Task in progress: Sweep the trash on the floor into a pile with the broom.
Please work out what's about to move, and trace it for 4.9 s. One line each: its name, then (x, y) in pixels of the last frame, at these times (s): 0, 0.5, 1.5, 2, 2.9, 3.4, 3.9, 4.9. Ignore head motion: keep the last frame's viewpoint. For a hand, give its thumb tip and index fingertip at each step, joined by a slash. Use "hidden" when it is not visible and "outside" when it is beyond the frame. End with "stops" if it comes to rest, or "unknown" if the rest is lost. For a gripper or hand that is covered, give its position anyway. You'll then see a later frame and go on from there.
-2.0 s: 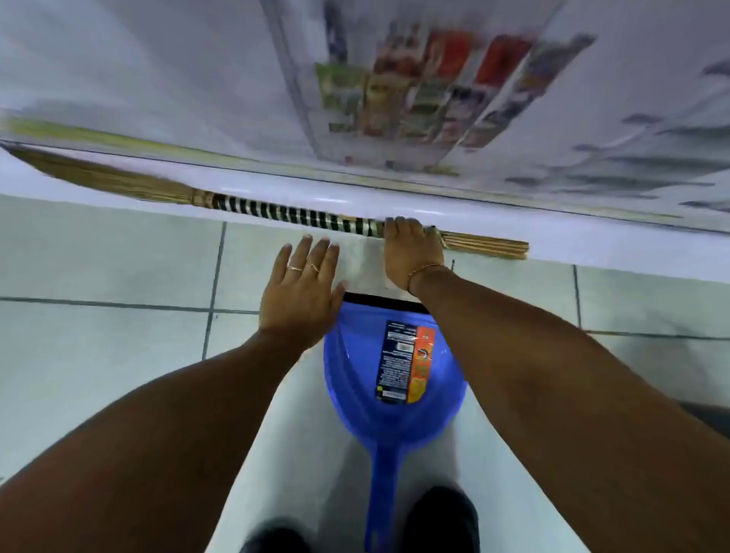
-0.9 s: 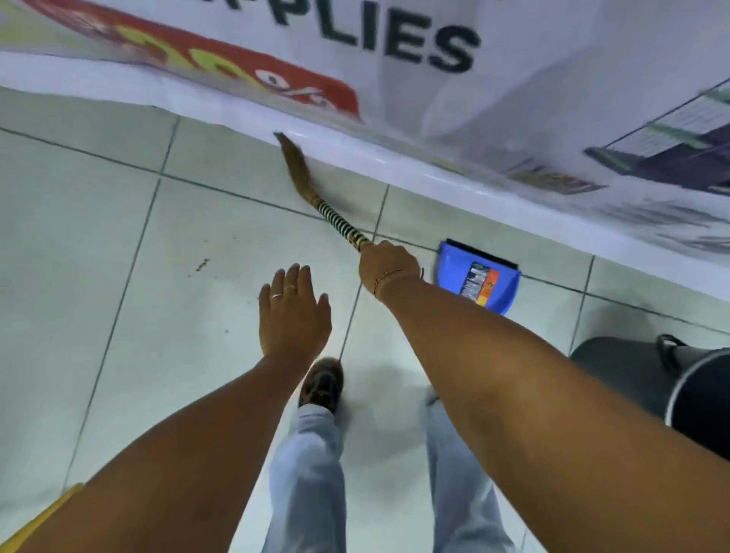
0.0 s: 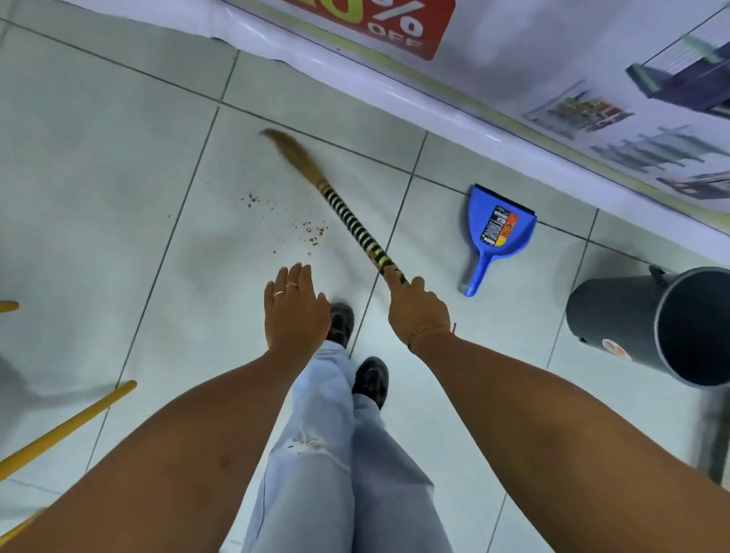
straw broom with striped handle: (349, 220) (319, 292) (271, 349) (230, 309) (170, 256) (129, 280) (155, 280) (150, 289)
brown trash crumbs: (294, 223) (294, 223) (294, 223) (273, 220) (212, 218) (148, 215) (172, 210) (212, 196)
left hand: (318, 295)/(302, 266) (254, 297)/(247, 267) (189, 306)/(186, 269) (166, 284)/(161, 248) (103, 293)/(88, 261) (99, 291)/(83, 261) (80, 299)/(62, 268) (68, 279)/(53, 247)
right hand: (396, 295)/(386, 262) (319, 338)/(329, 318) (250, 386)/(268, 377) (214, 343)/(228, 342) (164, 344)/(189, 314) (132, 308)/(152, 314) (144, 326)/(161, 318) (127, 325)/(143, 326)

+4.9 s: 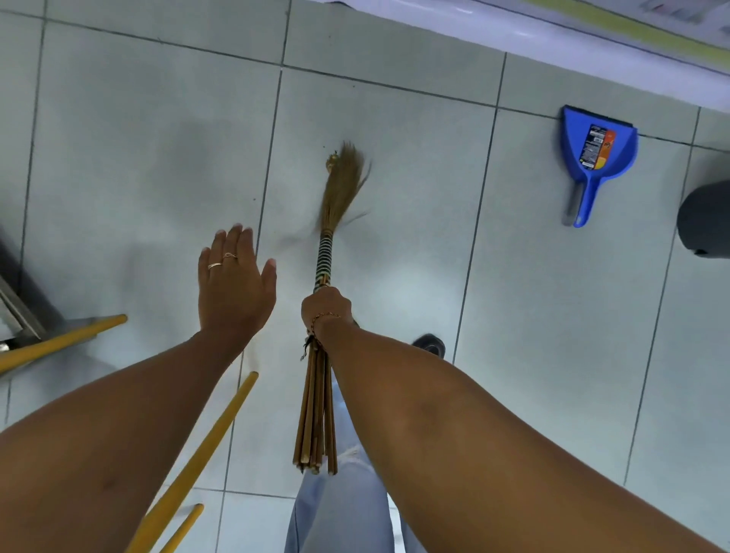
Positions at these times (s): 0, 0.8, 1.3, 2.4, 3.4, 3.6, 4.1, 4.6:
straw broom with striped handle: (324, 262) (421, 68) (437, 46) (454, 68) (417, 130) (414, 80) (376, 73) (423, 108)
left hand: (266, 260)/(239, 230) (345, 142)/(317, 116) (407, 78)/(378, 57) (413, 119)/(384, 97) (374, 146)/(350, 123) (363, 144)/(338, 123) (352, 100)/(324, 77) (382, 128)/(356, 106)
right hand: (316, 302)/(321, 302) (422, 138)/(435, 118) (467, 81)/(463, 88) (494, 130)/(488, 106) (463, 200)/(458, 173) (448, 142)/(446, 119) (423, 107)/(418, 98) (483, 122)/(464, 113)

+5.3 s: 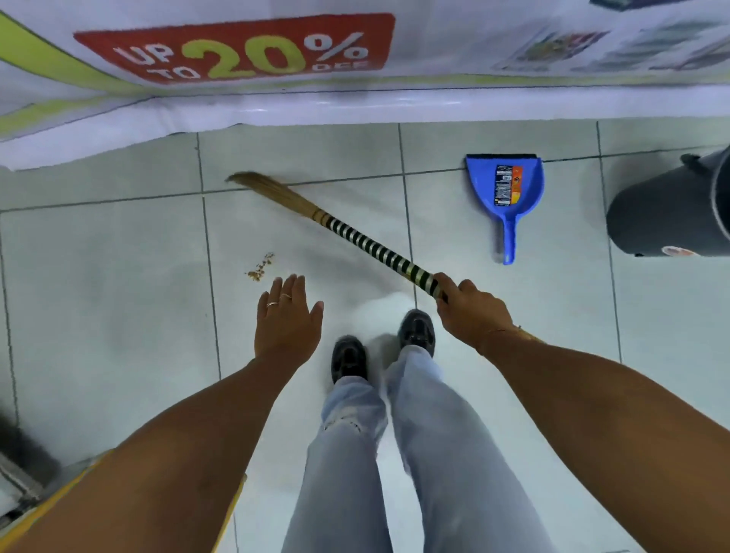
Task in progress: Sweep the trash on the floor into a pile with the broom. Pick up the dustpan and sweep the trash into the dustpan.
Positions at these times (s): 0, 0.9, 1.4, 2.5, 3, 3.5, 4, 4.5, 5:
straw broom with striped handle: (367, 244) (634, 204) (577, 220) (377, 277) (314, 291) (319, 298) (330, 303) (334, 326) (334, 336)
blue plastic dustpan: (505, 190) (505, 190) (505, 189) (312, 269) (242, 329) (238, 325) (237, 319) (236, 316) (217, 334)
brown trash crumbs: (260, 268) (260, 268) (260, 268) (260, 268) (260, 268) (260, 268) (260, 268) (247, 293) (227, 312)
left hand: (317, 302)/(296, 276) (571, 237)/(548, 225) (514, 236)/(497, 230) (296, 339)/(277, 331) (239, 366)/(220, 363) (231, 368)/(211, 350) (215, 364)/(204, 340) (217, 363)/(204, 339) (209, 380)/(191, 358)
right hand: (441, 296)/(436, 271) (640, 254)/(633, 275) (574, 259)/(578, 263) (384, 312)/(398, 304) (339, 338)/(345, 319) (338, 337)/(344, 324) (349, 337)/(353, 327) (358, 359)/(360, 348) (366, 358)/(364, 347)

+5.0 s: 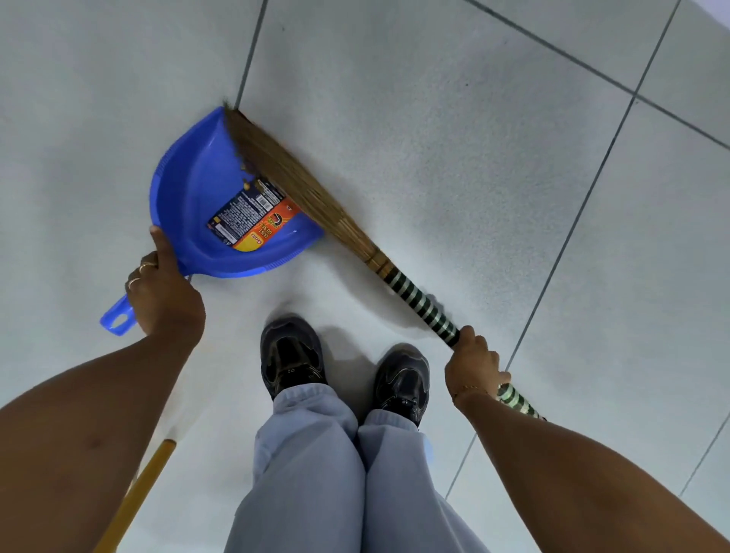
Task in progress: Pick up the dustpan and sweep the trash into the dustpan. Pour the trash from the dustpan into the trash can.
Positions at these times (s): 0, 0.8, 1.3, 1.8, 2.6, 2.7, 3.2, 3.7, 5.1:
straw broom with striped handle: (417, 301) (412, 281) (655, 237) outside outside outside outside outside outside
blue plastic dustpan: (224, 208) (202, 200) (366, 146) outside outside outside outside outside outside
brown trash crumbs: (250, 177) (202, 153) (286, 68) outside outside outside hidden hidden hidden
left hand: (175, 287)/(152, 229) (177, 305)/(117, 257) (379, 352)/(300, 316) outside outside outside outside outside (725, 212)/(713, 193)
right hand: (469, 364)/(464, 341) (457, 356)/(459, 329) (660, 406)/(695, 319) outside outside outside outside outside outside

